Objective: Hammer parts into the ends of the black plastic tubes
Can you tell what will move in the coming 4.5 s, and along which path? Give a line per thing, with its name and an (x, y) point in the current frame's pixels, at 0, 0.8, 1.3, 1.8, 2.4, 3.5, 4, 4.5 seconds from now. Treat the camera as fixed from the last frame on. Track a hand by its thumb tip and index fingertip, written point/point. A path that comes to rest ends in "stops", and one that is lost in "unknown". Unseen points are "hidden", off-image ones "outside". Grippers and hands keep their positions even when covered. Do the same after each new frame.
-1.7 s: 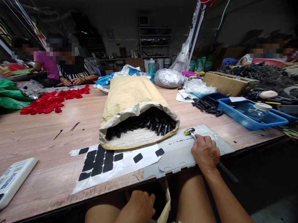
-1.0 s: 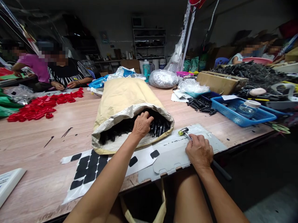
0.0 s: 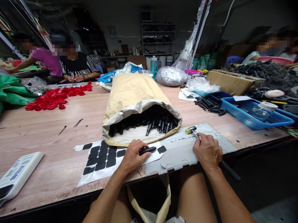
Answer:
small mallet with yellow-green head: (194, 133) (155, 151) (158, 151) (194, 138) (192, 133) stops
right hand: (200, 139)/(199, 134) (164, 158)/(155, 149) (168, 157)/(159, 148) (200, 145)/(197, 138) (196, 138)/(194, 132) stops

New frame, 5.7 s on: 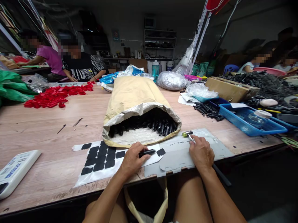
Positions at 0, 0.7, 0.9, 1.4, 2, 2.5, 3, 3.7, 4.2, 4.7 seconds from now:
small mallet with yellow-green head: (190, 137) (153, 152) (151, 155) (162, 149) (181, 145) (188, 138) stops
left hand: (149, 155)/(149, 152) (148, 155)/(146, 153) (148, 156)/(146, 153) (147, 156)/(147, 153) (146, 150)/(147, 154) (145, 148)/(145, 156) (144, 146)/(143, 156) (153, 197)/(152, 200) unknown
right hand: (192, 141)/(192, 136) (159, 158)/(152, 150) (159, 158)/(151, 151) (168, 153)/(161, 146) (185, 150)/(181, 143) (191, 142)/(188, 137) stops

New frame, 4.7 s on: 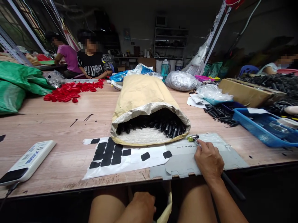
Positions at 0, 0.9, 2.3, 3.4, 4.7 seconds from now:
small mallet with yellow-green head: (197, 142) (197, 141) (197, 141) (161, 153) (165, 155)
black plastic tube: hidden (143, 135) (155, 143) (152, 153) (151, 152)
left hand: (158, 216)/(157, 211) (145, 138)/(146, 131) (156, 146)/(155, 144) (154, 157)/(153, 154) (150, 155)/(153, 151)
right hand: (200, 146)/(199, 141) (200, 146)/(199, 140) (200, 146)/(198, 140) (167, 159)/(159, 148) (169, 159)/(163, 151)

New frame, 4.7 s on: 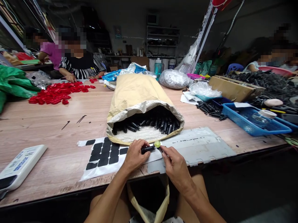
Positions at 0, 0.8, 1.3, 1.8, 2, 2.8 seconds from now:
small mallet with yellow-green head: (161, 150) (174, 141) (190, 142) (197, 147) stops
left hand: (147, 152)/(149, 147) (151, 149)/(151, 149) (148, 143)/(145, 153) (151, 149)/(152, 150) stops
right hand: (165, 154)/(159, 146) (177, 146)/(172, 137) (189, 144)/(186, 139) (153, 151)/(153, 149) (152, 152)/(155, 151) (157, 154)/(159, 149)

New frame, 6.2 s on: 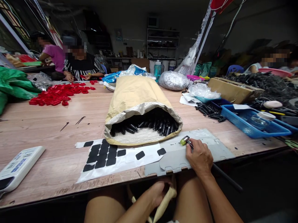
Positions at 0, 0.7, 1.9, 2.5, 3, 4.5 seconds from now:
small mallet with yellow-green head: (189, 144) (189, 143) (189, 143) (189, 145) (164, 150) (159, 151)
black plastic tube: hidden hidden (125, 132) (146, 150) (145, 152) (146, 153)
open tan collection sack: (158, 201) (153, 204) (146, 184) stops
left hand: (174, 182)/(175, 191) (129, 208)/(132, 216) (124, 134)/(125, 132) (148, 152)/(148, 150) (147, 154)/(148, 152) (146, 156)/(147, 152)
right hand: (189, 144)/(190, 140) (190, 145)/(190, 141) (189, 144)/(189, 140) (193, 150)/(194, 149) (170, 156)/(167, 148) (166, 158)/(158, 148)

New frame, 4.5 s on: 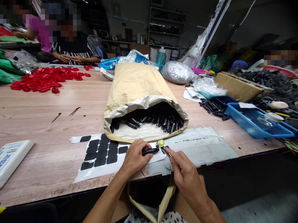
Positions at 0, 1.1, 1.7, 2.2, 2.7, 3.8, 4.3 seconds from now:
small mallet with yellow-green head: (165, 151) (198, 140) (197, 137) (198, 138) (196, 138) (197, 139) (175, 148)
black plastic tube: (150, 151) (150, 151) (153, 150) (164, 199) hidden hidden hidden
left hand: (150, 154)/(151, 150) (153, 153)/(153, 152) (151, 147)/(150, 153) (165, 199)/(159, 205) (154, 178)/(154, 188) (155, 152)/(155, 149) (153, 152)/(154, 149)
right hand: (173, 159)/(165, 148) (205, 148)/(201, 141) (202, 144)/(201, 138) (202, 144)/(200, 138) (202, 144)/(200, 138) (201, 144)/(201, 138) (182, 155)/(176, 145)

